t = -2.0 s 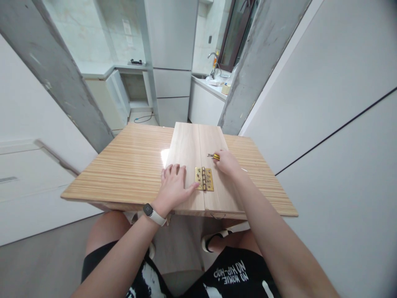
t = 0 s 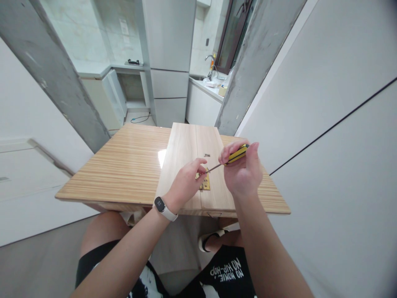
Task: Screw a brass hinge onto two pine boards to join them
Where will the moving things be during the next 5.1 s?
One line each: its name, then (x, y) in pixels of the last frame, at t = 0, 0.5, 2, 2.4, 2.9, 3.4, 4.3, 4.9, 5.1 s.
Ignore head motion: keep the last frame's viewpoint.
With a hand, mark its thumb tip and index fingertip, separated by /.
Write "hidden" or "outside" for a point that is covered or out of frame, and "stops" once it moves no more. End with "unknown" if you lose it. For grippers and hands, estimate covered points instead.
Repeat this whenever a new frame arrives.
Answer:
yellow and black screwdriver: (234, 156) (229, 157) (219, 156) (217, 154) (214, 154) (213, 153) (214, 157) stops
left hand: (204, 175)/(208, 164) (204, 174)/(208, 162) (198, 172)/(202, 169) (199, 171)/(203, 168) (205, 169)/(210, 168) (210, 166)/(212, 163) (212, 167)/(212, 166) (216, 163)/(217, 162) (213, 163)/(217, 162)
right hand: (259, 140)/(234, 154) (247, 143)/(227, 155) (235, 141)/(219, 153) (229, 139)/(216, 151) (222, 138)/(210, 150) (219, 141)/(209, 150) (212, 150)/(214, 150) (216, 151)/(209, 142) (217, 153)/(209, 149)

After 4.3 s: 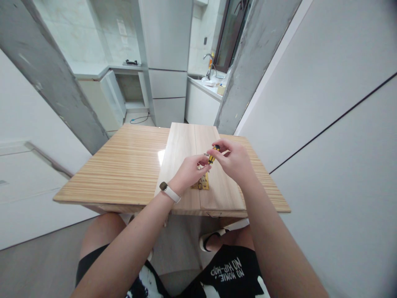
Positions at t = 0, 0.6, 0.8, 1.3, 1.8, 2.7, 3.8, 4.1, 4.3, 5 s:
left hand: (211, 166)/(211, 166) (214, 162)/(216, 161) (212, 163)/(215, 161) (215, 161)/(216, 157) (214, 161)/(218, 159) (213, 165)/(218, 160) (214, 163)/(219, 158) (215, 164)/(215, 160) (215, 164)/(218, 161) (214, 163)/(218, 162)
right hand: (210, 150)/(212, 149) (214, 150)/(207, 141) (215, 153)/(207, 148) (210, 147)/(214, 152) (215, 151)/(213, 144) (219, 154)/(212, 149) (217, 153)/(212, 144) (215, 154)/(214, 148) stops

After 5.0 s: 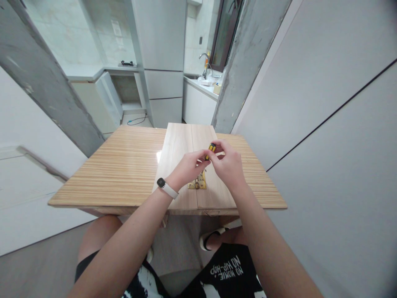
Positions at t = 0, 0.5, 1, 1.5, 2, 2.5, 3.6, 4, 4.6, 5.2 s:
yellow and black screwdriver: (210, 152) (213, 156) (211, 157) (212, 155) (214, 160) (212, 155) (216, 156) (211, 155) stops
right hand: (208, 151)/(209, 146) (210, 155)/(210, 152) (213, 158)/(204, 152) (208, 151)/(212, 154) (217, 160)/(210, 160) (207, 151)/(213, 156) (212, 155)/(213, 151) (211, 155)/(207, 151) (212, 153)/(216, 156) (217, 157)/(209, 149)

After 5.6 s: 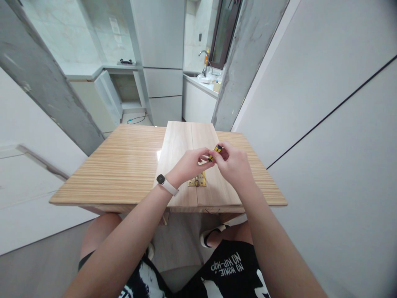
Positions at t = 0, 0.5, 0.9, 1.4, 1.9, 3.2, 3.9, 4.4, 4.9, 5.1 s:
right hand: (213, 152)/(214, 152) (210, 154)/(207, 145) (212, 151)/(211, 151) (213, 152)/(210, 145) (214, 152)/(216, 151) (216, 150)/(218, 153) (216, 154)/(211, 149) (215, 152)/(216, 153) (214, 148)/(220, 155) (217, 153)/(214, 150)

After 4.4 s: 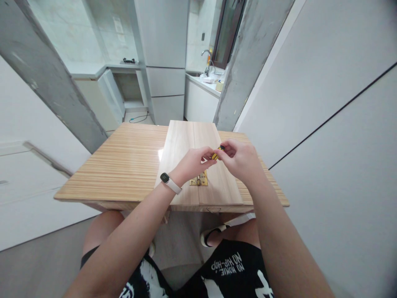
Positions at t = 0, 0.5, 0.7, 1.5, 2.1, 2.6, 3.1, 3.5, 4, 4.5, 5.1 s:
left hand: (216, 162)/(217, 157) (216, 162)/(217, 159) (216, 162)/(214, 161) (218, 160)/(214, 159) (217, 162)/(215, 160) (217, 159)/(214, 161) (216, 160)/(214, 160) (215, 159)/(210, 161) (215, 160)/(208, 159) (215, 160)/(219, 158) (216, 160)/(213, 158)
right hand: (217, 152)/(219, 152) (216, 148)/(222, 154) (219, 153)/(217, 149) (216, 149)/(219, 152) (218, 152)/(217, 150) (217, 148)/(220, 153) (216, 151)/(218, 153) (213, 150)/(217, 153) (215, 153)/(208, 150) (216, 149)/(216, 151) (216, 151)/(212, 146)

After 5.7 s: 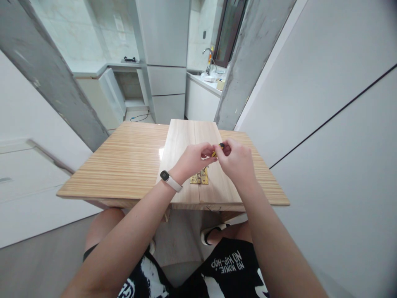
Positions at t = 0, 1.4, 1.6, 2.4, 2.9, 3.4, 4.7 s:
right hand: (217, 146)/(219, 151) (220, 149)/(218, 150) (218, 149)/(217, 150) (219, 148)/(216, 148) (220, 148)/(220, 149) (218, 150)/(213, 145) (217, 147)/(215, 145)

